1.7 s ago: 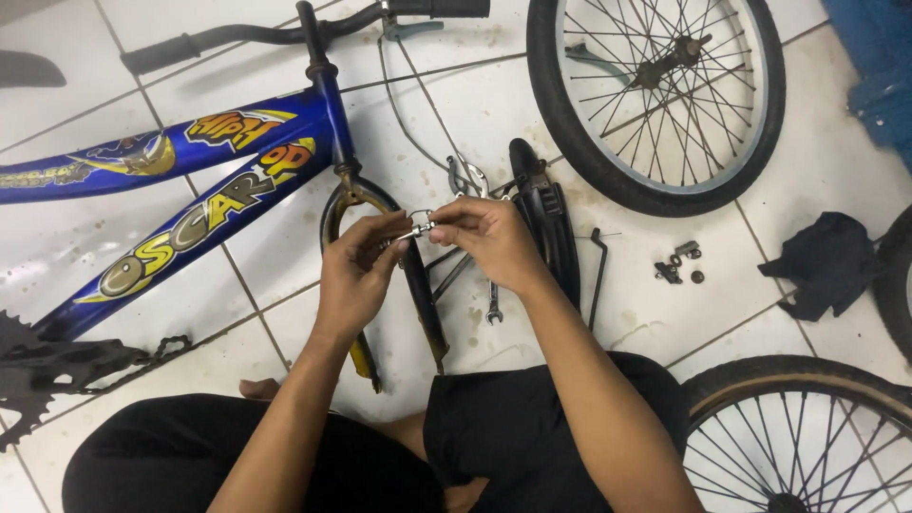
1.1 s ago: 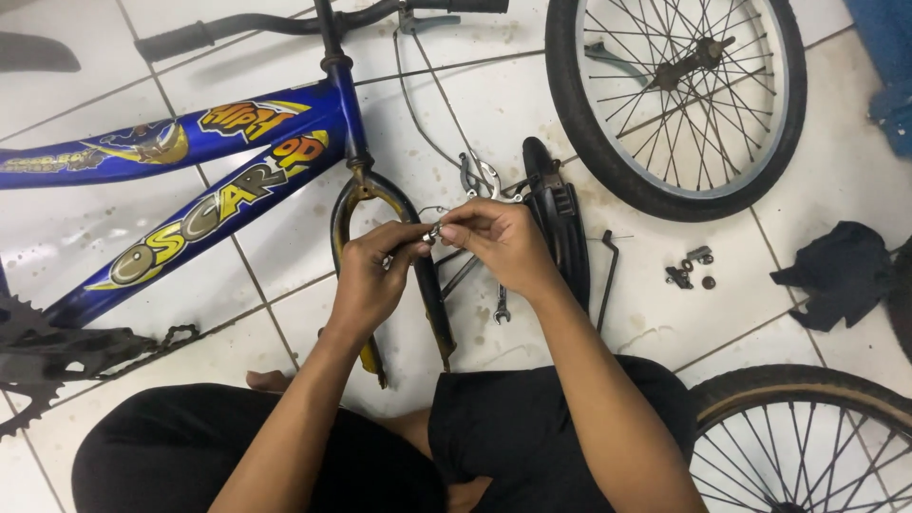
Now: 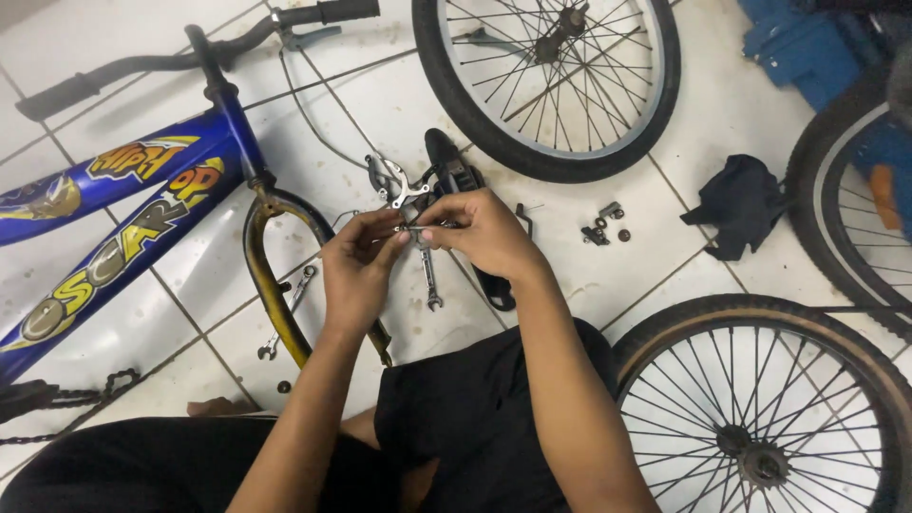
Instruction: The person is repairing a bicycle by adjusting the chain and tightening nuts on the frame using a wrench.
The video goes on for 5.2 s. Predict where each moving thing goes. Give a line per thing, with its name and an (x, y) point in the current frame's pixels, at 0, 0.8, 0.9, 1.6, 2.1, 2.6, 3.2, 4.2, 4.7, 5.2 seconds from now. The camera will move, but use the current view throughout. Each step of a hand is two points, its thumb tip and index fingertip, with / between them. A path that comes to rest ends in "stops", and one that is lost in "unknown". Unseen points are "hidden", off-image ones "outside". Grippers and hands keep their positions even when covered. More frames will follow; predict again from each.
silver bolt with nuts and washers: (410, 228) (554, 206) (563, 201) (567, 195) (544, 206) stops
black and silver brake caliper: (395, 182) (395, 182) (395, 182) (395, 182) (395, 182) (400, 177) (401, 176) (370, 189) (337, 203) (337, 203)
thin wire brake spring: (346, 215) (346, 215) (346, 215) (346, 215) (346, 215) (346, 215) (346, 215) hidden hidden (387, 203)
small dark open-end wrench: hidden hidden hidden hidden hidden hidden hidden (318, 182) (290, 179) (296, 173)
left hand: (410, 236)/(398, 212) (533, 233)/(534, 212) (548, 247)/(553, 222) (550, 248)/(555, 223) (423, 237)/(424, 206) (346, 224)/(341, 195) (353, 215)/(346, 187) (359, 183)/(362, 173) (327, 187)/(330, 180) (330, 187)/(329, 175)
right hand: (427, 241)/(419, 225) (555, 221)/(555, 211) (559, 217)/(562, 208) (560, 211)/(567, 205) (434, 214)/(431, 198) (403, 213)/(401, 162) (410, 202)/(405, 195) (370, 198)/(364, 190) (391, 184)/(391, 162) (399, 211)/(389, 200)

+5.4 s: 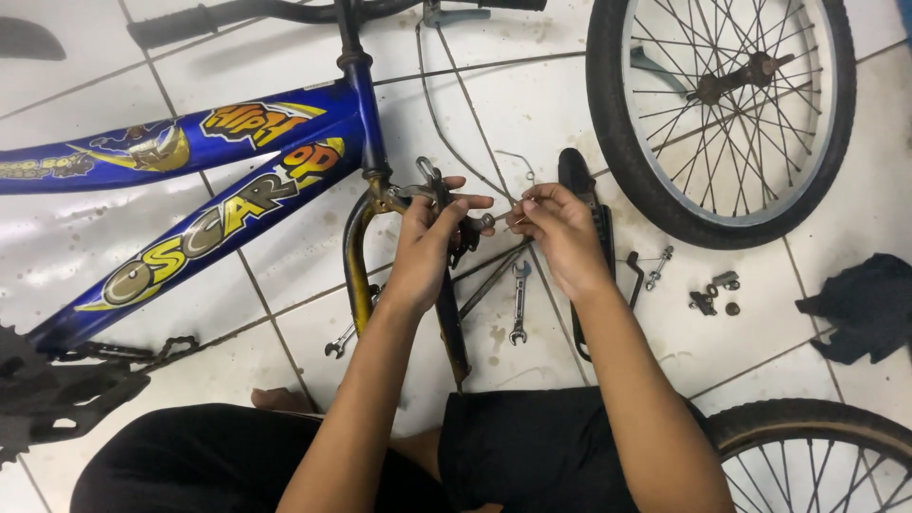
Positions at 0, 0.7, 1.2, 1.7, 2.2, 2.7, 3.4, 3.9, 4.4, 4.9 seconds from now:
black and silver brake caliper: (453, 214) (475, 220) (478, 212) (477, 207) (465, 206) (439, 198) (437, 202) (473, 199) (506, 213) (510, 208)
thin wire brake spring: (519, 168) (505, 183) (535, 171) (542, 168) (507, 203) (463, 185) stops
small dark open-end wrench: (429, 177) (437, 201) (438, 201) (423, 199) (412, 198) (383, 195) (371, 194) (415, 196) (459, 210) (464, 214)
left hand: (459, 204)/(461, 182) (457, 229)/(490, 174) (462, 213)/(480, 184) (464, 201)/(469, 196) (474, 205)/(453, 199) (441, 190)/(413, 187) (428, 193)/(401, 186) (472, 205)/(466, 190) (511, 227)/(504, 209) (515, 225)/(504, 212)
right hand: (527, 204)/(526, 194) (489, 229)/(497, 211) (511, 209)/(517, 200) (518, 201)/(523, 195) (484, 228)/(493, 212) (483, 233)/(485, 203) (455, 237)/(458, 218) (539, 201)/(561, 170) (560, 203)/(578, 195) (557, 202)/(577, 191)

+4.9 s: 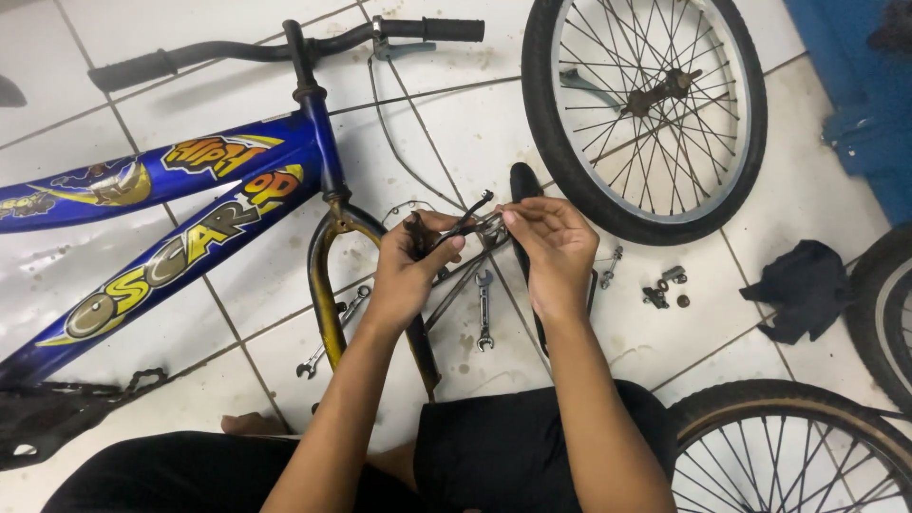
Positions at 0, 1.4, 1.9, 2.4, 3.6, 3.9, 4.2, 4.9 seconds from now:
black and silver brake caliper: (465, 224) (465, 225) (458, 227) (429, 219) (387, 204) (384, 205) (414, 217) (614, 276)
thin wire brake spring: (408, 204) (408, 204) (408, 204) (408, 204) (438, 203) (443, 203) (503, 205) (607, 303)
left hand: (466, 240)/(455, 229) (467, 242)/(457, 238) (462, 240)/(439, 189) (451, 230)/(446, 229) (422, 215)/(423, 214) (419, 215)/(418, 213) (440, 224)/(436, 225) (587, 274)/(575, 279)
right hand: (504, 215)/(522, 203) (494, 216)/(503, 211) (484, 218)/(495, 210) (500, 185)/(479, 181) (412, 232)/(411, 218) (446, 214)/(446, 196) (501, 228)/(494, 219) (603, 311)/(606, 294)

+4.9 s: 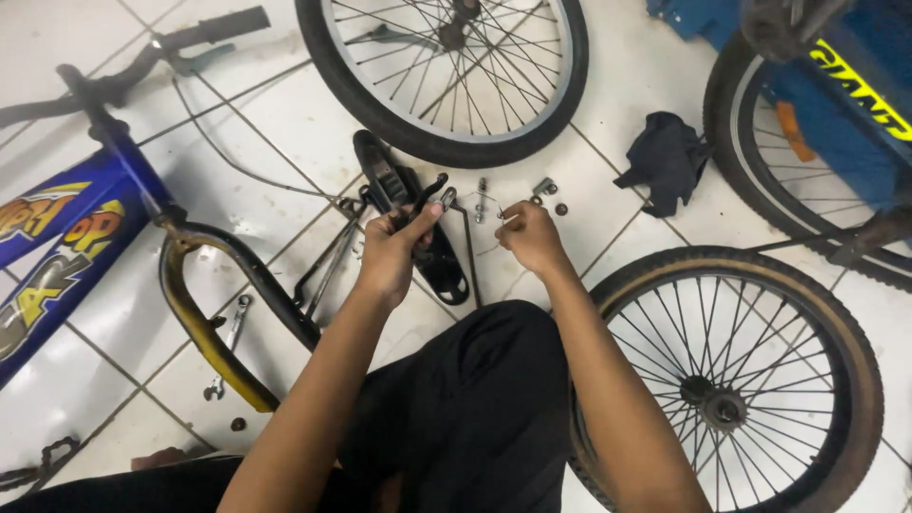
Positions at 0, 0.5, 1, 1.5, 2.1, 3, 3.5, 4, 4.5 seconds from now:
black and silver brake caliper: (430, 201) (494, 201) (499, 214) (500, 197) stops
thin wire brake spring: (497, 228) (523, 260) hidden hidden hidden hidden hidden hidden hidden
left hand: (437, 208)/(434, 217) (514, 203)/(505, 216) (497, 203)/(499, 205) (492, 209)/(481, 199) (505, 190)/(499, 180) (487, 198)/(490, 197) (491, 225)/(494, 212) (457, 232)/(463, 212) (307, 273)/(311, 250)
right hand: (501, 237)/(502, 220) (508, 195)/(507, 195) (513, 195)/(511, 193) (512, 180)/(505, 170) (511, 178)/(509, 166) (500, 193)/(494, 185) (529, 195)/(534, 183) (472, 213)/(463, 201) (338, 265)/(339, 241)

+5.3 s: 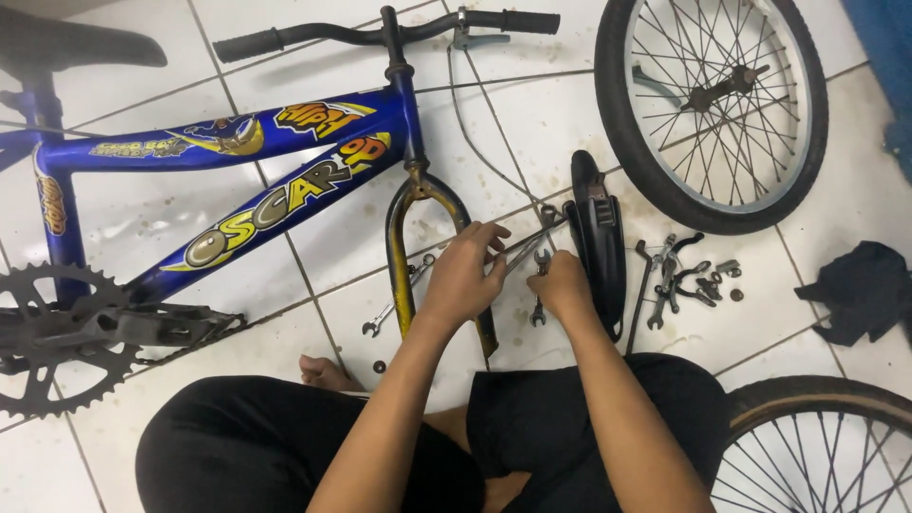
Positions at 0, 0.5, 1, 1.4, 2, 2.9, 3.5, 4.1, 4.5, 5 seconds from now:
blue bicycle frame with fork and handlebar: (292, 197) (297, 198) (291, 204) (287, 186) (285, 181) (291, 187) (282, 179) (294, 191) (291, 191) (288, 198)
left hand: (500, 263)/(508, 239) (437, 243)/(399, 216) (455, 235)/(399, 239) (446, 233)/(400, 235) (408, 230)/(389, 226) (419, 227)/(419, 217) (450, 212)/(446, 221) (425, 199)/(422, 173) (458, 196)/(415, 170) (377, 203)/(333, 142)
right hand: (535, 281)/(546, 272) (461, 248)/(473, 240) (448, 243)/(452, 243) (452, 255)/(450, 230) (446, 258)/(447, 222) (459, 252)/(470, 205) (437, 243)/(448, 191) (443, 250)/(454, 207) (440, 252)/(454, 209) (435, 253)/(452, 207)

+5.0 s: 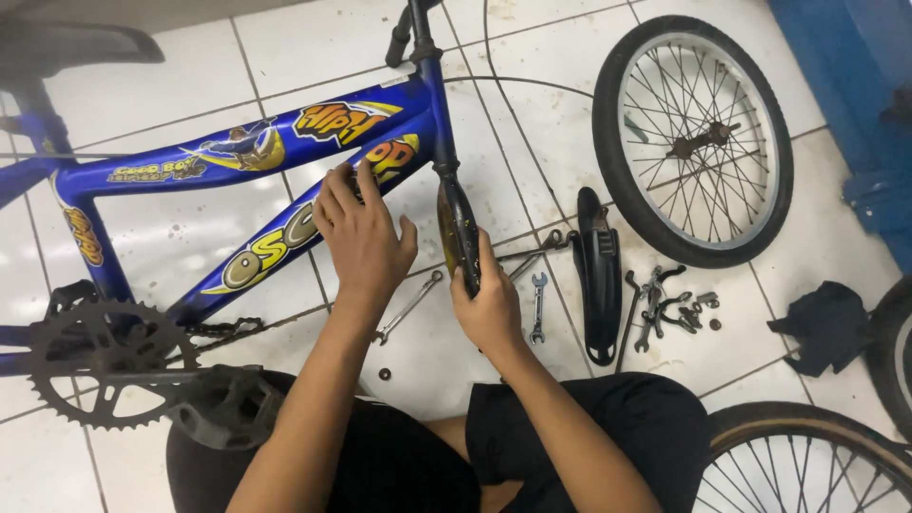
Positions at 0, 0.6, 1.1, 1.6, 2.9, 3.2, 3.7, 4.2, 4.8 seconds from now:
blue bicycle frame with fork and handlebar: (316, 214) (315, 228) (315, 215) (321, 210) (335, 205) stops
shiny silver open-end wrench: (539, 308) (539, 308) (539, 308) (539, 308) (539, 308) (539, 308) (537, 281) (535, 255) (448, 408)
left hand: (402, 222)/(367, 161) (390, 246)/(346, 180) (334, 232)/(317, 195) (335, 234)/(319, 197) (496, 267)/(504, 214) (507, 270)/(507, 222) (511, 264)/(510, 226) (511, 268)/(510, 236) (418, 439)/(432, 425)
right hand: (460, 273)/(478, 228) (458, 280)/(480, 256) (470, 289)/(476, 249) (487, 283)/(484, 246) (544, 276)/(543, 267) (522, 293)/(531, 286) (533, 279)/(547, 264) (533, 259)/(536, 244) (467, 401)/(481, 370)

